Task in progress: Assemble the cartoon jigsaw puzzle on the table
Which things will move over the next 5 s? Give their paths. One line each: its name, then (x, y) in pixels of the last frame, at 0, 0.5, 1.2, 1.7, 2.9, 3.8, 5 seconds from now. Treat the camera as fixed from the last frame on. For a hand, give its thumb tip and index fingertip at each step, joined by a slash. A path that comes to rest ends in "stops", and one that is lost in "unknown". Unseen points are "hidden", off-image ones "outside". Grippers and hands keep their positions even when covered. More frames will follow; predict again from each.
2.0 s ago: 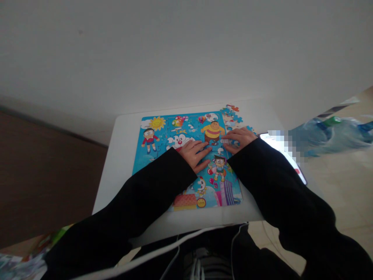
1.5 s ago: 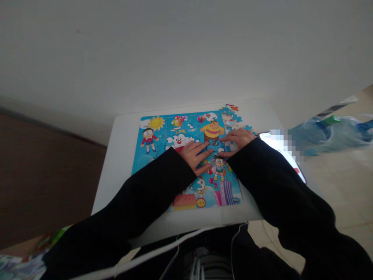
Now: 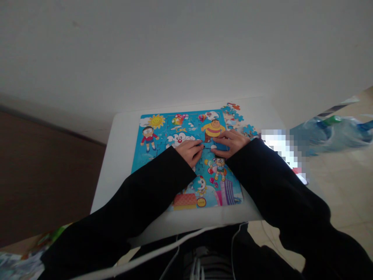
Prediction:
blue jigsaw piece: (220, 145) (221, 145) (223, 145) (224, 142) (226, 141) (229, 151) (229, 153)
left hand: (203, 150)/(204, 148) (201, 149)/(203, 149) (204, 148)/(207, 146) (206, 147)/(209, 145) (208, 146)/(209, 138) stops
right hand: (212, 148)/(213, 141) (212, 150)/(213, 140) (214, 150)/(216, 138) (216, 145)/(218, 138) (219, 139)/(218, 140) (223, 154)/(221, 149) (224, 155)/(223, 153)

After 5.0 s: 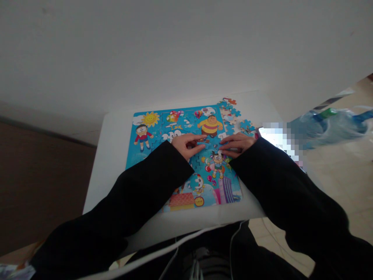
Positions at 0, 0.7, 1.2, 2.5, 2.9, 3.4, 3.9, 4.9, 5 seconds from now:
blue jigsaw piece: (226, 149) (229, 152) (229, 153) (226, 145) (224, 144) (210, 146) (208, 141) stops
left hand: (205, 146)/(206, 137) (205, 146)/(206, 137) (205, 146)/(206, 138) (197, 138)/(199, 130) (200, 139)/(198, 129) (206, 142)/(196, 140) (202, 144)/(203, 140) stops
right hand: (222, 151)/(220, 150) (225, 154)/(221, 150) (225, 157)/(223, 154) (220, 147)/(219, 145) (219, 146)/(219, 143) (210, 149)/(205, 140) (210, 141)/(207, 137) stops

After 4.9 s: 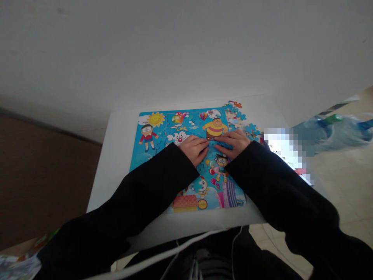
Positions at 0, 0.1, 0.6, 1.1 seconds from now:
left hand: (209, 147)/(210, 144) (208, 146)/(209, 143) (200, 142)/(200, 141) (200, 142)/(201, 139)

